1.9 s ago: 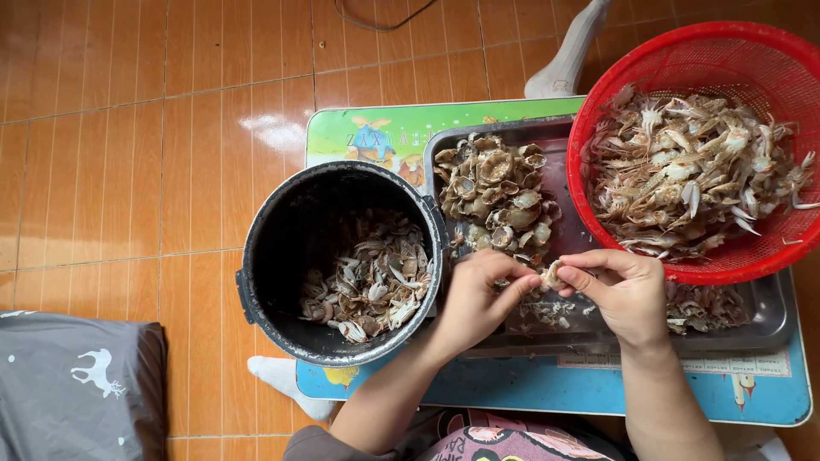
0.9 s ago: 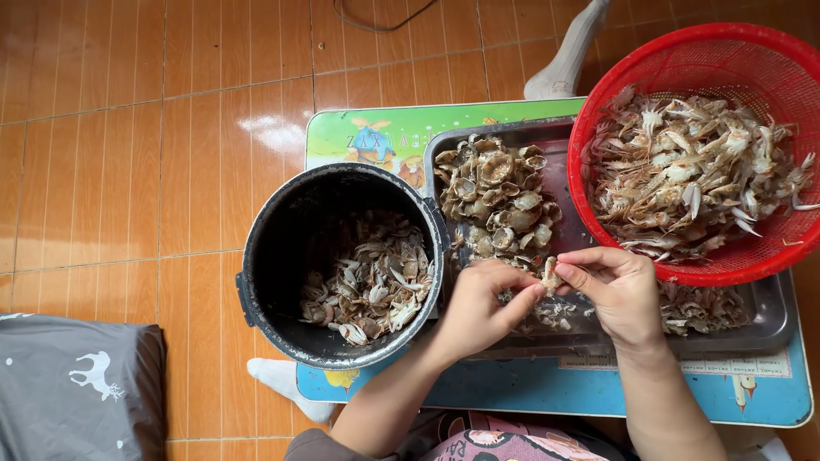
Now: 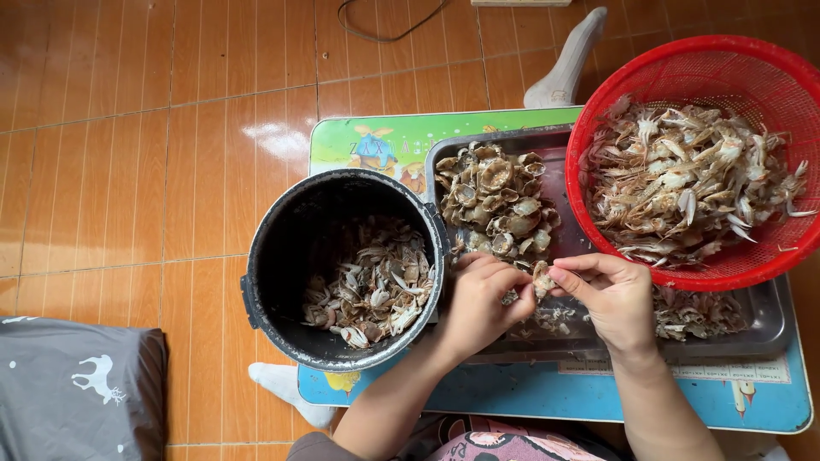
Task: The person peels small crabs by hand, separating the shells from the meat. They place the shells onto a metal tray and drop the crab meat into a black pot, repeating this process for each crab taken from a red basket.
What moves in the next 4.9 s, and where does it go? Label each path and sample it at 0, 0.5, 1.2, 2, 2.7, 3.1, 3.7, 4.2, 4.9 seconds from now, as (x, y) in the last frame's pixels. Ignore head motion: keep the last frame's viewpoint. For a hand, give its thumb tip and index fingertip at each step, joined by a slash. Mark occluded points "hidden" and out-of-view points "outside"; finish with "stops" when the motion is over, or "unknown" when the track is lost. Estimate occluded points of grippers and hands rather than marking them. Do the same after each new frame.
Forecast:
small crab: hidden hidden hidden hidden hidden hidden hidden (496, 317) (538, 256)
left hand: (532, 289)/(528, 285) (517, 270)/(516, 266) (532, 287)/(520, 277) (514, 265)/(505, 273) (525, 331)/(522, 310) (406, 298)/(418, 268) (345, 291)/(355, 289) (471, 337)/(477, 311) (537, 278)/(528, 261)
right hand: (558, 274)/(558, 261) (569, 265)/(568, 250) (547, 282)/(546, 260) (561, 275)/(563, 247) (692, 171)/(714, 138) (527, 300)/(514, 277) (512, 275)/(511, 255) (551, 280)/(538, 257) (555, 269)/(550, 252)

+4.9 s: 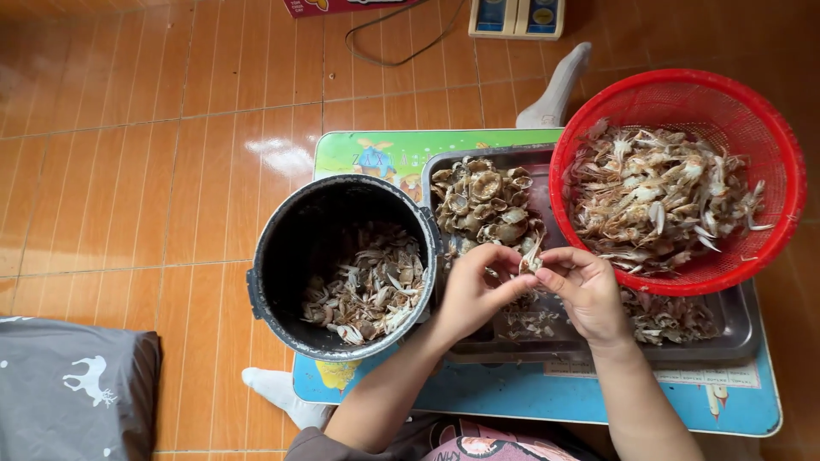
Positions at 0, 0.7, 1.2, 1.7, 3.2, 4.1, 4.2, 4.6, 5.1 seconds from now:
small crab: (530, 260) (541, 271) (530, 264) (569, 256) (530, 261) (524, 267) (527, 265) (555, 262) (545, 271)
left hand: (528, 278)/(520, 263) (507, 260)/(528, 268) (521, 277)/(517, 267) (515, 275)/(509, 273) (521, 280)/(520, 264) (511, 268)/(511, 269) (510, 255)/(513, 262) (503, 208)/(490, 191) (538, 271)/(537, 263)
right hand: (546, 273)/(542, 258) (557, 276)/(554, 261) (535, 282)/(537, 264) (573, 265)/(577, 245) (532, 277)/(531, 261) (539, 274)/(535, 260) (550, 268)/(540, 256) (578, 260)/(574, 247) (554, 278)/(555, 262)

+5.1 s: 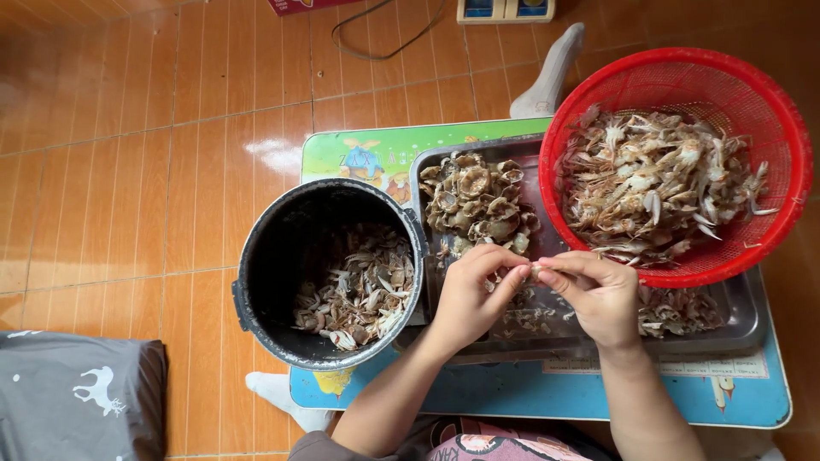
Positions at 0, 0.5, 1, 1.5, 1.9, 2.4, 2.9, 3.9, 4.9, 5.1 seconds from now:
small crab: (534, 270) (527, 290) (523, 280) (536, 268) (529, 275) (530, 280) (528, 267) (543, 262) hidden hidden
left hand: (526, 272)/(525, 263) (517, 270)/(529, 280) (518, 272)/(518, 272) (516, 268)/(518, 255) (528, 293)/(517, 278) (516, 273)/(512, 274) (509, 266)/(508, 253) (505, 274)/(515, 246) (347, 272)/(353, 262) (351, 278)/(342, 276)
right hand: (545, 276)/(546, 260) (545, 285)/(541, 274) (538, 287)/(534, 272) (556, 263)/(552, 251) (546, 275)/(542, 263) (546, 277)/(541, 263) (543, 265)/(538, 251) (561, 258)/(563, 244) (536, 237)/(537, 231) (536, 235)/(538, 234)

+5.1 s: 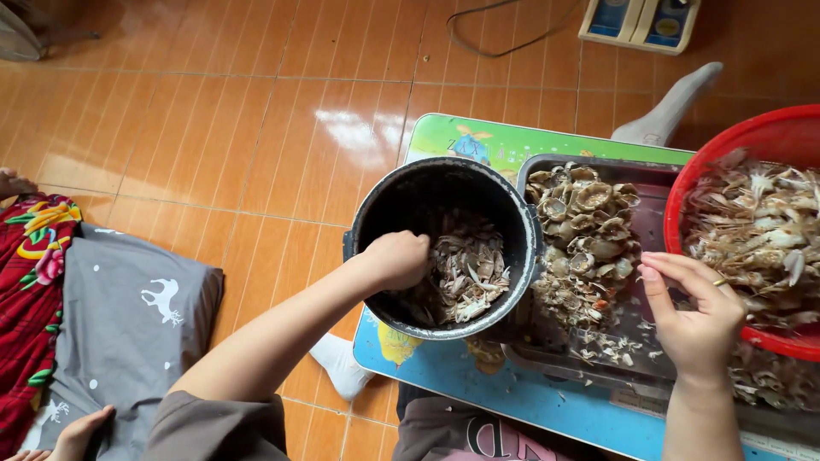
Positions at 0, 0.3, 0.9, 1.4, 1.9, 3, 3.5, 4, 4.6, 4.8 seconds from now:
small crab: hidden hidden hidden hidden hidden (607, 303) (654, 306) (633, 290) stops
left hand: (426, 260)/(415, 255) (426, 303)/(425, 260) (418, 268)/(417, 268) (418, 274)/(418, 273) (436, 282)/(425, 277) (601, 318)/(607, 296) (631, 304)/(649, 300) (632, 301)/(635, 281) (625, 298)/(627, 278) (623, 297)/(620, 278)
right hand: (648, 265)/(650, 265) (640, 264)/(642, 264) (639, 266)/(641, 266) (636, 269)/(636, 269) (642, 270)/(643, 268) (618, 320)/(617, 294) (672, 310)/(658, 295) (642, 294)/(637, 284) (631, 299)/(637, 284) (629, 301)/(633, 290)

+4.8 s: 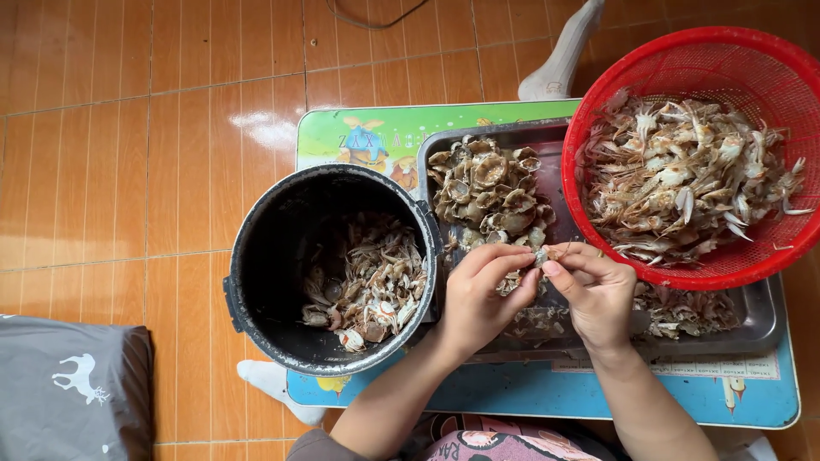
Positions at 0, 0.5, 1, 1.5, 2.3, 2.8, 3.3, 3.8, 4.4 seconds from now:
small crab: (543, 257) (548, 264) (544, 262) (537, 276) (547, 265) (545, 275) (543, 278) (546, 270) (549, 275)
left hand: (535, 273)/(528, 256) (504, 241)/(511, 232) (535, 275)/(527, 248) (524, 260)/(530, 260) (506, 250)/(507, 233) (546, 296)/(529, 277) (528, 276)/(526, 275) (547, 287)/(534, 268) (519, 258)/(511, 276)
right hand: (550, 269)/(552, 258) (574, 262)/(563, 246) (562, 262)/(559, 246) (556, 271)/(546, 260) (568, 258)/(562, 247) (562, 268)/(555, 263) (559, 266)/(552, 261) (562, 260)/(556, 252) (567, 263)/(559, 253)

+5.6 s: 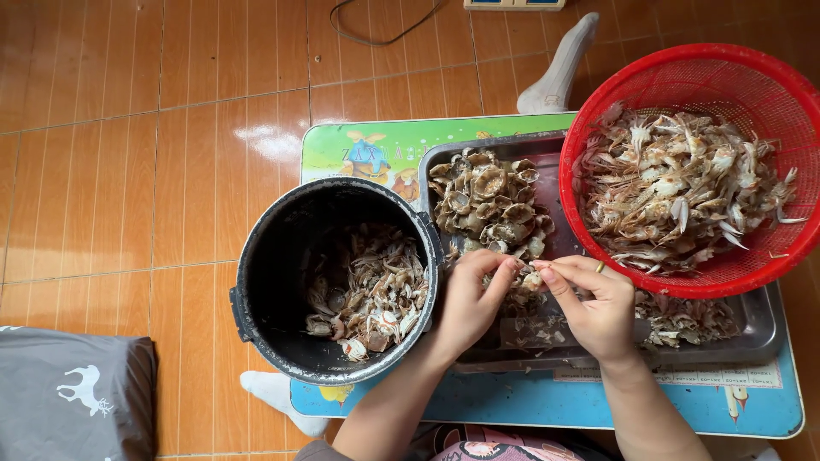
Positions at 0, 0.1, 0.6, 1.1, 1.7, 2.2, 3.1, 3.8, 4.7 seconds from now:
small crab: hidden hidden hidden hidden hidden hidden (355, 273) (543, 292) (538, 259)
left hand: (514, 264)/(517, 264) (518, 268)/(517, 266) (528, 281)/(535, 253) (489, 316)/(499, 277) (358, 332)/(337, 316) (353, 330)/(347, 314) (351, 271)/(362, 275) (539, 307)/(530, 293) (531, 281)/(528, 256)
right hand: (544, 272)/(540, 261) (546, 271)/(542, 261) (683, 192)/(702, 172) (551, 232)/(551, 217) (543, 250)/(543, 237) (548, 252)/(546, 239) (555, 250)/(552, 239) (543, 303)/(534, 279) (545, 277)/(549, 253)

